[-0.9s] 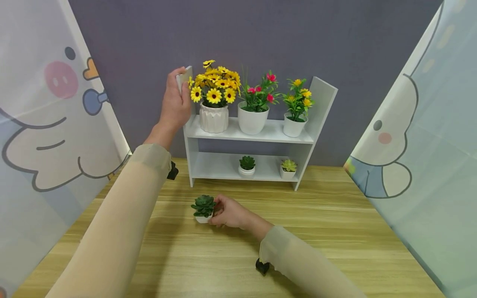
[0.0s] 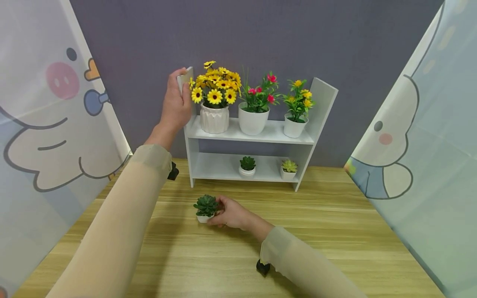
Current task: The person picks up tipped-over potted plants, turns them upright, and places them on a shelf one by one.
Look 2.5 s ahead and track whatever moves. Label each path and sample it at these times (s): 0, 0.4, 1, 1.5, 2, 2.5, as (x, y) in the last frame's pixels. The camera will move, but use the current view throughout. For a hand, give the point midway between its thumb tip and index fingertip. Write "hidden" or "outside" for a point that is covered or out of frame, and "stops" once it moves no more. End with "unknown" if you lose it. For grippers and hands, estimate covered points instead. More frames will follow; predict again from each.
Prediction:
dark green succulent in a white angular pot: (206, 209) (206, 205) (210, 182) (216, 171) (216, 167) (215, 165)
right hand: (206, 219) (206, 212) (211, 187) (218, 174) (218, 170) (217, 168)

